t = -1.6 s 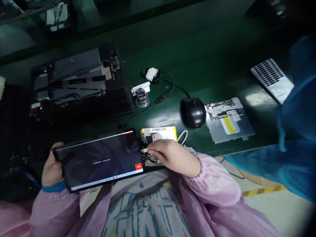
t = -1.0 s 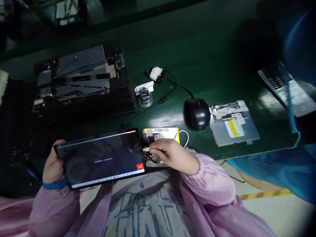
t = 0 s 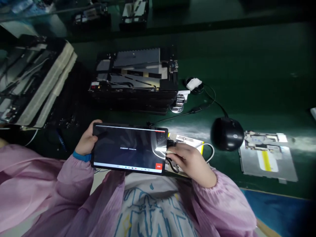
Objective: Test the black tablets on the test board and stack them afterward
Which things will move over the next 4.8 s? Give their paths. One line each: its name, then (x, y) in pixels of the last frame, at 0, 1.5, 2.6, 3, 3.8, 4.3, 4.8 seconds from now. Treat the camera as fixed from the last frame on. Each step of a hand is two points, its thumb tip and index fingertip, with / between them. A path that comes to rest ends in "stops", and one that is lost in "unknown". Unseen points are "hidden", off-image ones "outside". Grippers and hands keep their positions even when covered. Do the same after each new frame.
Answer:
white USB cable: (211, 146) (224, 157) (203, 139) stops
black adapter cable: (176, 116) (176, 116) (191, 112) (187, 122) (187, 123) (186, 123) (184, 122)
left hand: (97, 137)/(102, 123) (104, 132)/(101, 124) (104, 132)/(100, 123) (108, 134)/(101, 121) (109, 134)/(102, 121) stops
right hand: (169, 154)/(166, 153) (174, 154)/(177, 164) (168, 122)/(167, 122) (176, 157)/(178, 150) (171, 153)/(171, 153) (170, 154)/(170, 154) (168, 155)/(171, 158)

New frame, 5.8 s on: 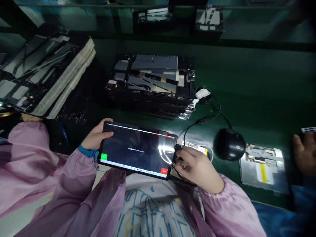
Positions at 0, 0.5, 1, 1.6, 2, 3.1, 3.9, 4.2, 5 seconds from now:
white USB cable: (207, 147) (207, 147) (207, 147) (207, 147) (207, 147) (205, 138) (207, 135) stops
black adapter cable: (189, 128) (179, 121) stops
left hand: (115, 133)/(112, 122) (111, 131)/(112, 122) (108, 130)/(111, 124) (109, 129)/(112, 123) (110, 128)/(112, 123) (108, 125)/(112, 120) (109, 125)/(112, 120) (107, 126)/(111, 120) (101, 127)/(111, 120)
right hand: (179, 159)/(177, 162) (189, 138)/(193, 128) (103, 190)/(96, 176) (151, 179)/(145, 170) (150, 177)/(142, 168) (209, 137)/(202, 134) (202, 143)/(200, 140) (198, 146)/(198, 142) (184, 173)/(192, 146)

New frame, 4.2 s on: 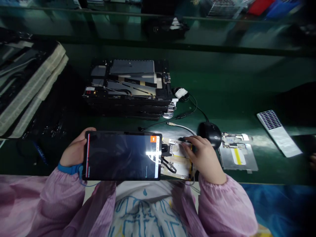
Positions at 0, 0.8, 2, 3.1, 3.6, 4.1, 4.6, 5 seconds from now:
left hand: (90, 138)/(95, 130) (84, 140)/(95, 130) (86, 138)/(95, 129) (88, 141)/(92, 132) (89, 141)/(93, 132) stops
right hand: (184, 144)/(183, 140) (176, 172)/(178, 144) (172, 147)/(173, 135) (166, 147)/(158, 145) (168, 148)/(163, 147) (167, 153)/(162, 151) (165, 151)/(163, 154) (165, 155)/(158, 150)

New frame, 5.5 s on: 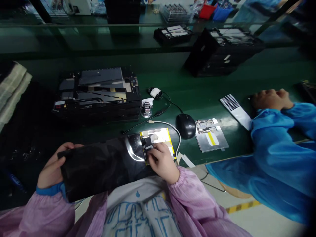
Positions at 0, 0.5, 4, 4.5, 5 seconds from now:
black tablet: (104, 166) (107, 167) hidden hidden (106, 174)
right hand: (150, 153)/(146, 154) (152, 151)/(148, 153) (144, 155)/(140, 153) (148, 145)/(149, 146) unknown

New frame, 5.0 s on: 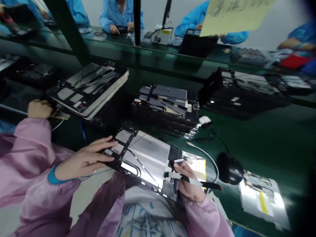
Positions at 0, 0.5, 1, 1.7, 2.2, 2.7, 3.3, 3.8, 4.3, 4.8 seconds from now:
black tablet: (145, 161) (139, 158) (141, 155) stops
blue pen: (83, 130) (83, 135) (107, 149) (155, 161) (153, 166) (152, 168) (169, 172) (166, 174) (154, 175) (130, 166)
left hand: (103, 162)/(115, 161) (87, 136)/(83, 139) (120, 150)/(110, 153) (156, 168)/(157, 171) (159, 172)/(162, 175) (158, 170)/(158, 175) (171, 183)/(164, 181) (171, 184)/(155, 181) (160, 176)/(158, 179) (146, 163)/(145, 165)

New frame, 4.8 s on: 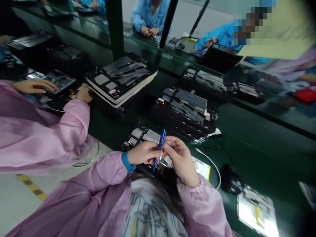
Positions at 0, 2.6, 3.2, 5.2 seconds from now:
blue pen: (159, 151) (145, 143) (99, 182) (263, 215)
left hand: (167, 154)/(162, 156) (120, 185)/(122, 187) (98, 187)/(110, 186) (266, 219)/(252, 208)
right hand: (164, 144)/(166, 139) (146, 157)/(155, 161) (113, 179)/(119, 183) outside/(241, 224)

